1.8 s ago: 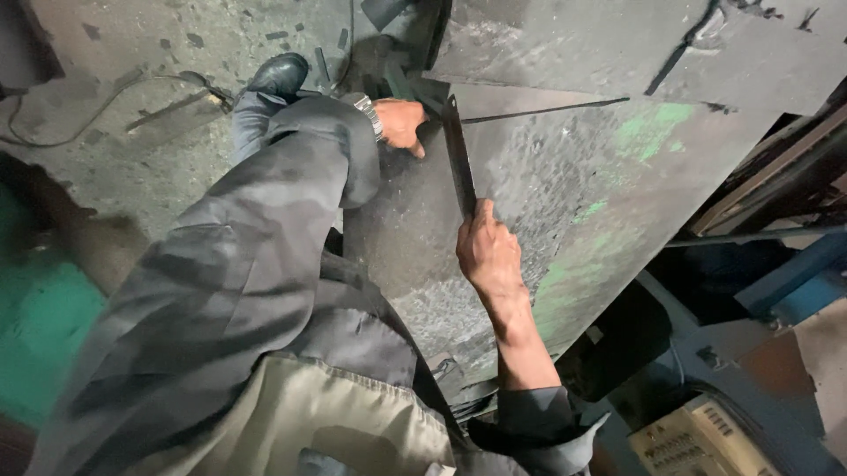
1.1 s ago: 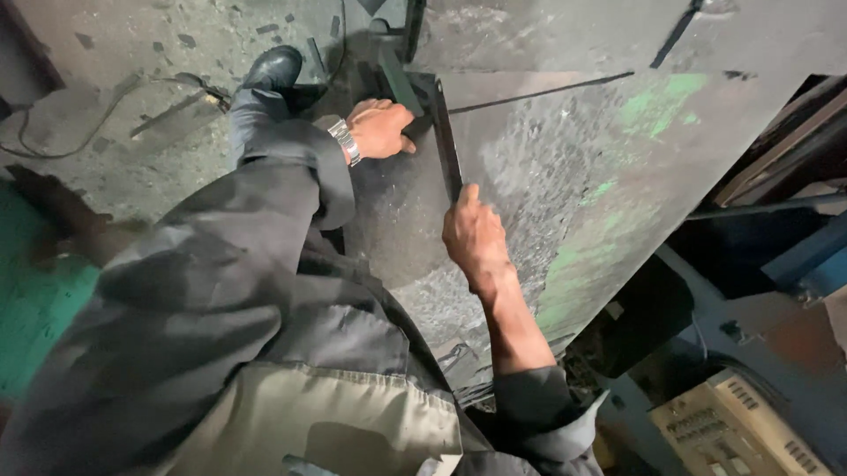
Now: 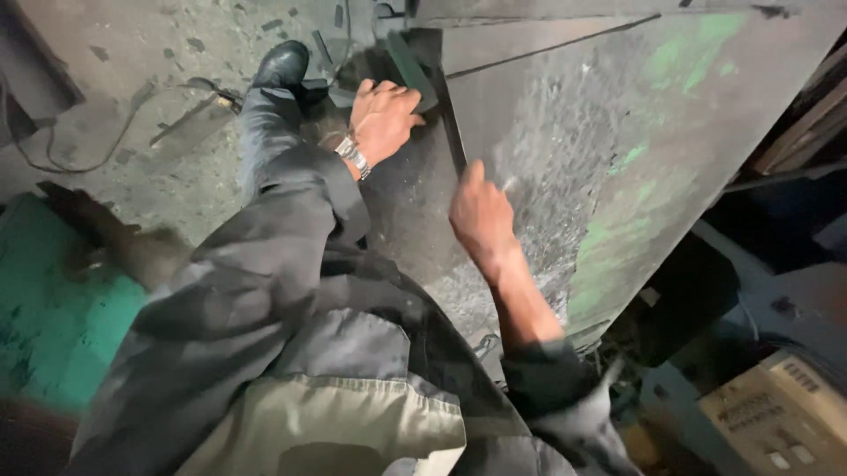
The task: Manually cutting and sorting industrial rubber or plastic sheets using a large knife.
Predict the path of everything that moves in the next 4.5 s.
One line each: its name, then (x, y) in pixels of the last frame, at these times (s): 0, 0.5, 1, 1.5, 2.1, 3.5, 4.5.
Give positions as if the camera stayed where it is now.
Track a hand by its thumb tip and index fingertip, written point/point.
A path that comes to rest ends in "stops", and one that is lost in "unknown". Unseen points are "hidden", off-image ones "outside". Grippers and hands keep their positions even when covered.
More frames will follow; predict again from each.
cleaver with black handle: (454, 132) (440, 113) (441, 92) (451, 90) (456, 111) (497, 113) (512, 60)
long dark rubber strip with orange stains: (413, 198) (404, 198) (410, 190) (417, 176) (424, 173) (444, 101) (456, 89)
left hand: (419, 117)/(406, 107) (410, 113)/(403, 102) (398, 117)/(396, 96) (396, 121)/(395, 101) (382, 140)/(379, 108) (382, 108)/(385, 90) (363, 125)/(367, 106)
right hand: (465, 187)/(476, 178) (454, 156)/(462, 144) (454, 131)/(459, 123) (464, 137)/(471, 124) (469, 158)/(476, 142) (502, 163)/(513, 154) (515, 100)/(526, 84)

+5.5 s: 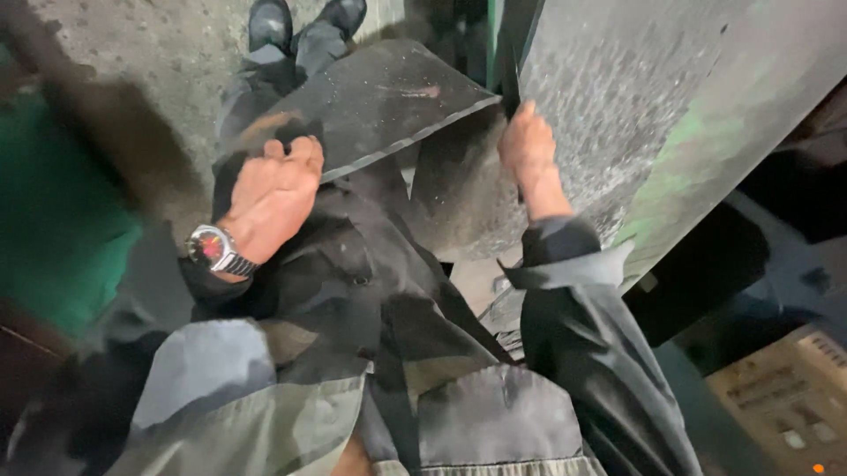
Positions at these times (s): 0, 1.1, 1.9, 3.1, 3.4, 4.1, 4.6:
cleaver with black handle: (512, 90) (546, 125) (551, 72) (381, 37) (404, 59) (517, 140) (503, 148)
long dark rubber strip with orange stains: (417, 112) (456, 108) (452, 90) (445, 84) (471, 112) (409, 99) (402, 110)
left hand: (299, 182)/(306, 155) (294, 191)/(306, 158) (277, 209)/(282, 173) (342, 171)/(328, 133) (374, 152)/(371, 135) (319, 156)/(319, 124) (310, 163)/(313, 128)
right hand: (514, 132)/(526, 114) (541, 172)/(557, 160) (545, 120)/(561, 98) (396, 86)/(403, 78) (411, 97)/(421, 102) (516, 181)/(526, 186) (512, 194)/(518, 190)

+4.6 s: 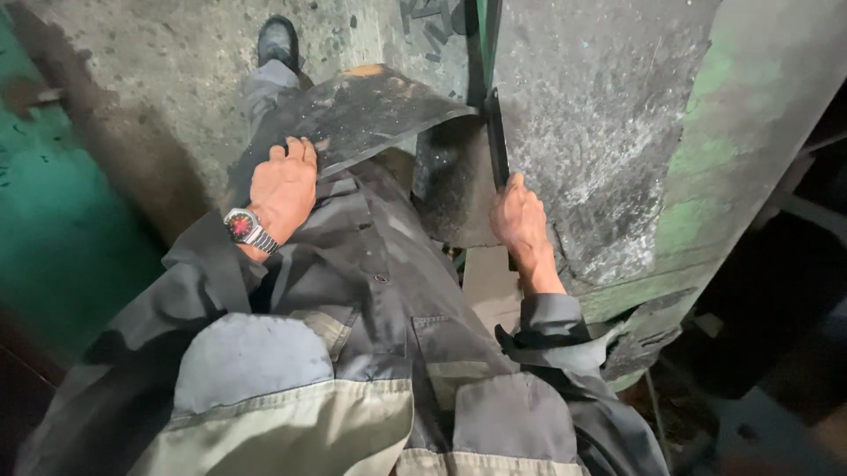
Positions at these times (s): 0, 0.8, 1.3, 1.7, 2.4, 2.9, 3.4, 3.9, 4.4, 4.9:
cleaver with black handle: (498, 148) (511, 158) (520, 141) (521, 77) (529, 130) (523, 109) (522, 111) (541, 162) (551, 189) (591, 126)
long dark rubber strip with orange stains: (390, 116) (388, 132) (393, 109) (385, 109) (370, 123) (369, 135) (373, 149) (389, 176) (393, 163) (379, 93)
left hand: (301, 174)/(302, 140) (296, 184)/(302, 148) (292, 205)/(289, 160) (281, 206)/(284, 161) (270, 223)/(275, 175) (259, 222)/(262, 182) (250, 231)/(255, 191) (250, 226)/(262, 198) (254, 186)/(265, 161) (283, 132)/(283, 96)
right hand: (508, 196)/(514, 190) (510, 206)/(522, 196) (530, 185)/(538, 178) (534, 123)/(544, 112) (543, 169)/(553, 152) (545, 138)/(551, 128) (546, 135)/(550, 132) (566, 184)/(571, 179) (572, 215)/(573, 219) unknown

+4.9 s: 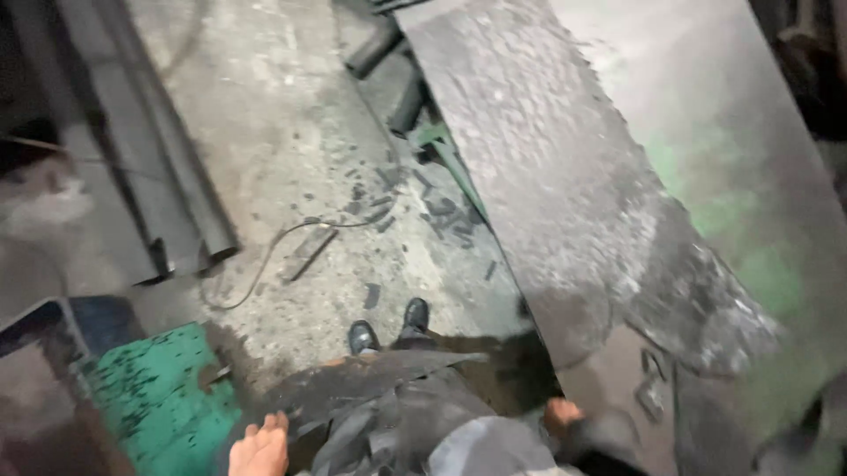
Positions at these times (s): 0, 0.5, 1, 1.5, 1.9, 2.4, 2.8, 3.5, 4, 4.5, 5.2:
cleaver with black handle: (547, 351) (550, 287) (461, 315) stops
long dark rubber strip with orange stains: (351, 386) (229, 395) (237, 246) (229, 188) (248, 161) (301, 74) (317, 52) outside outside outside outside
left hand: (277, 440)/(279, 411) (265, 401)/(265, 397) (296, 331)/(300, 312) (198, 269)/(218, 240) (207, 272)/(219, 240) (209, 167)/(224, 162) (161, 66)/(163, 63) outside outside outside outside

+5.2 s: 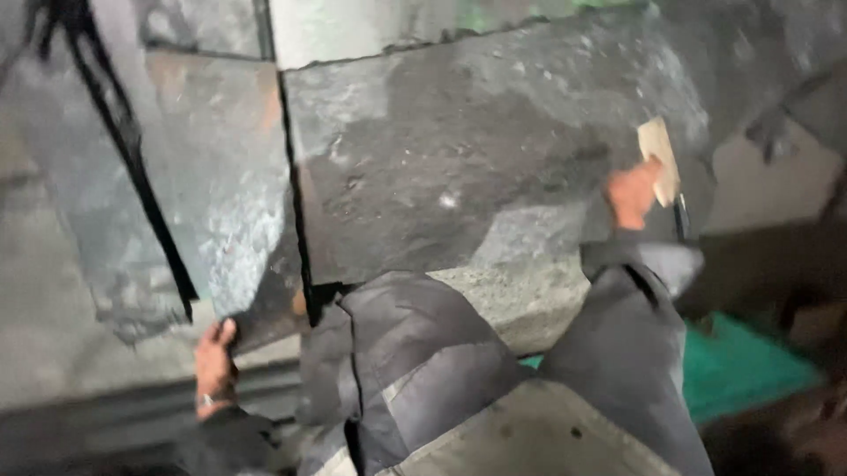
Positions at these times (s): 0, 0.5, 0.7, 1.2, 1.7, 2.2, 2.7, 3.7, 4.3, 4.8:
cleaver with black handle: (660, 165) (694, 207) (694, 194) (532, 205) (316, 323) (262, 360) (251, 356) (242, 357) (250, 353) (273, 347)
long dark rubber strip with orange stains: (232, 198) (306, 181) (300, 179) (302, 185) (330, 206) (351, 183) (339, 189) (323, 203) (318, 203) (314, 200)
small dark rubber offcut: hidden hidden hidden hidden hidden (271, 351) (269, 361) (272, 384) (265, 390) (275, 387)
left hand: (236, 320)/(232, 316) (272, 306)/(268, 305) (273, 311)/(266, 311) (271, 321)/(265, 321) (279, 343)/(262, 332) (298, 317)/(289, 315) (292, 331)/(284, 330) (281, 350)/(275, 351) (272, 353)/(266, 357) (283, 354)/(275, 357)
right hand: (603, 168)/(637, 149) (688, 234)/(701, 232) (687, 219)/(718, 211) (541, 203)/(533, 207) (362, 347)/(361, 331) (319, 360)/(275, 341) (307, 342)/(258, 334) (312, 344)/(245, 333) (312, 343)/(253, 331) (325, 337)/(278, 328)

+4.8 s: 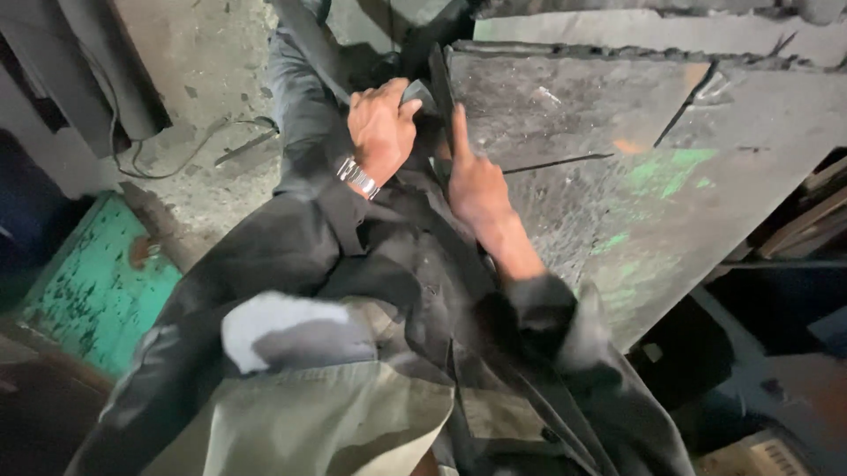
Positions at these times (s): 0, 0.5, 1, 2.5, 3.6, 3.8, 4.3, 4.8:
cleaver with black handle: (443, 103) (446, 143) (446, 85) (484, 110) (573, 150) (568, 203) (562, 364) (444, 439)
long dark rubber strip with orange stains: (562, 106) (555, 116) (567, 107) (613, 94) (613, 94) (613, 94) (613, 94) hidden
small dark rubber offcut: (355, 86) (355, 83) (349, 105) (416, 92) (487, 177) (490, 197) (496, 285) outside
left hand: (416, 104)/(406, 89) (403, 93)/(393, 86) (420, 125)/(410, 105) (414, 105)/(405, 83) (450, 157)/(451, 125) (453, 155)/(459, 124) (496, 191)/(506, 184) outside
right hand: (455, 171)/(468, 107) (461, 210)/(474, 149) (452, 149)/(464, 94) (488, 192)/(495, 141) (489, 226)/(552, 184) (483, 261)/(538, 231) (497, 387)/(530, 371) (439, 436)/(428, 436)

